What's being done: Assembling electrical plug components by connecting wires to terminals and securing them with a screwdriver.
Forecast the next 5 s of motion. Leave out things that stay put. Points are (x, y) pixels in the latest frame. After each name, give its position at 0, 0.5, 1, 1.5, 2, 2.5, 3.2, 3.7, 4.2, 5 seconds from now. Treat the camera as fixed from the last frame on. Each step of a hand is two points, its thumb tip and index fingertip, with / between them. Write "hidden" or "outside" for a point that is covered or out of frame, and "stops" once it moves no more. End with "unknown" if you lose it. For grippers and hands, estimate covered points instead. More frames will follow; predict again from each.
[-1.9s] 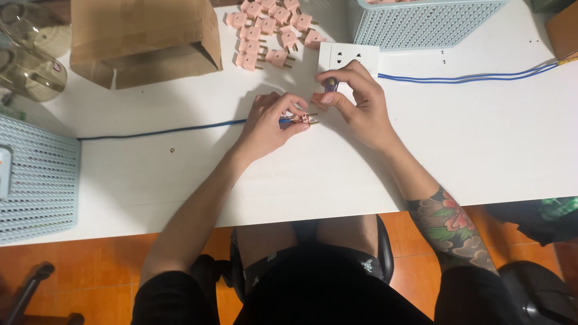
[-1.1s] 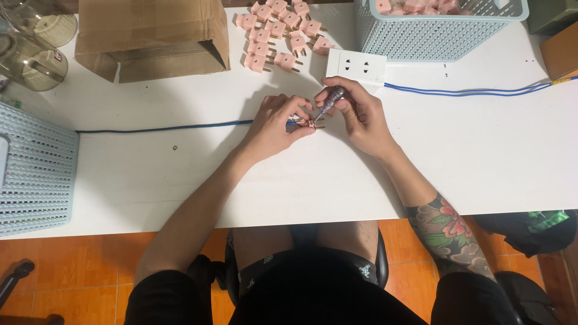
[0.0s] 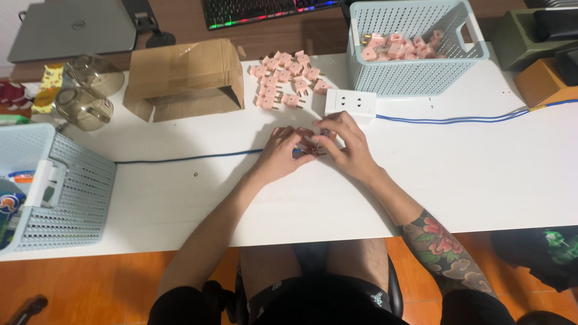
clear-handled screwdriver: (323, 135) (320, 133) (341, 132) (333, 136) (333, 144) (335, 142) (329, 145) (326, 148) (320, 133) (304, 148)
pink plug base with prongs: (312, 151) (310, 151) (311, 153) (311, 153) (310, 154) (310, 153) (309, 143) (307, 144) (298, 130) (284, 118)
pink plug cover: hidden hidden (283, 139) (315, 132) (312, 143) (316, 141) (312, 140) (309, 143) (298, 128) (284, 116)
dark blue cable: (206, 157) (205, 158) (208, 157) (208, 157) (208, 157) (207, 157) (208, 158) (206, 157) (203, 151) (195, 145)
left hand: (313, 159)/(313, 139) (312, 160)/(311, 141) (302, 144)/(298, 124) (310, 142)/(309, 125) (305, 144)/(309, 143) (304, 162)/(301, 150) (301, 153)/(299, 131) (303, 146)/(302, 129) (294, 136)/(298, 125) (281, 122)/(283, 109)
right hand: (316, 138)/(315, 124) (320, 136)/(314, 119) (326, 134)/(332, 124) (317, 142)/(320, 123) (311, 152)/(308, 136) (314, 152)/(316, 133) (309, 149)/(311, 134) (307, 151)/(305, 136) (303, 136)/(307, 128) (297, 149)/(296, 145)

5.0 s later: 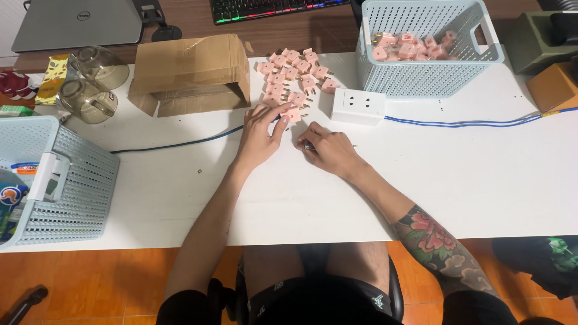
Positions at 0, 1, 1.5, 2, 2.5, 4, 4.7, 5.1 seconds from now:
clear-handled screwdriver: (311, 146) (328, 135) (322, 116) (299, 134) (297, 133) (337, 121) (341, 122) (323, 128)
pink plug base with prongs: (292, 116) (308, 130) (292, 117) (263, 95) (274, 105) (312, 132) (288, 111) (282, 110)
pink plug cover: (292, 114) (308, 128) (292, 115) (264, 93) (274, 103) (312, 132) (289, 111) (283, 110)
dark blue cable: (201, 140) (203, 143) (191, 148) (189, 143) (193, 142) (204, 154) (199, 155) (198, 155)
left hand: (288, 119)/(291, 106) (304, 134)/(310, 123) (294, 125)/(296, 115) (261, 104)/(259, 91) (275, 111)/(271, 101) (310, 135)/(311, 131) (279, 113)/(281, 110) (273, 110)/(277, 115)
right hand: (303, 147)/(303, 143) (309, 136)/(313, 124) (308, 114)/(309, 97) (295, 133)/(290, 127) (292, 133)/(292, 129) (318, 132)/(327, 114) (334, 123)/(340, 118) (323, 133)/(322, 124)

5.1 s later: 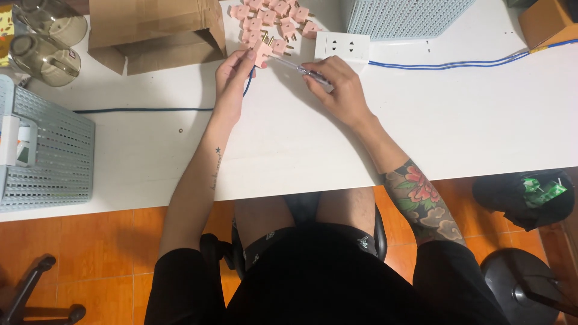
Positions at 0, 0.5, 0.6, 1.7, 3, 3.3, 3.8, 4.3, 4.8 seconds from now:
pink plug base with prongs: (261, 54) (267, 56) (267, 56) (268, 57) (274, 60) stops
pink plug cover: (263, 55) (268, 57) (269, 57) (270, 58) (277, 61) stops
left hand: (251, 54)/(256, 60) (257, 54)/(263, 60) (257, 55)/(262, 61) (260, 54)/(265, 62) (273, 69)/(269, 60) stops

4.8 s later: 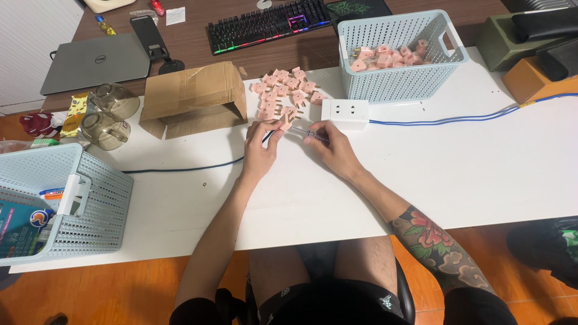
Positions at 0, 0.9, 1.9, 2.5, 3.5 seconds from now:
clear-handled screwdriver: (309, 134) (309, 136) (299, 141) (300, 147) (296, 140)
right hand: (306, 139)/(311, 132) (306, 143)/(312, 136) (301, 142)/(303, 156) (301, 145)/(297, 159) (298, 144)/(296, 153)

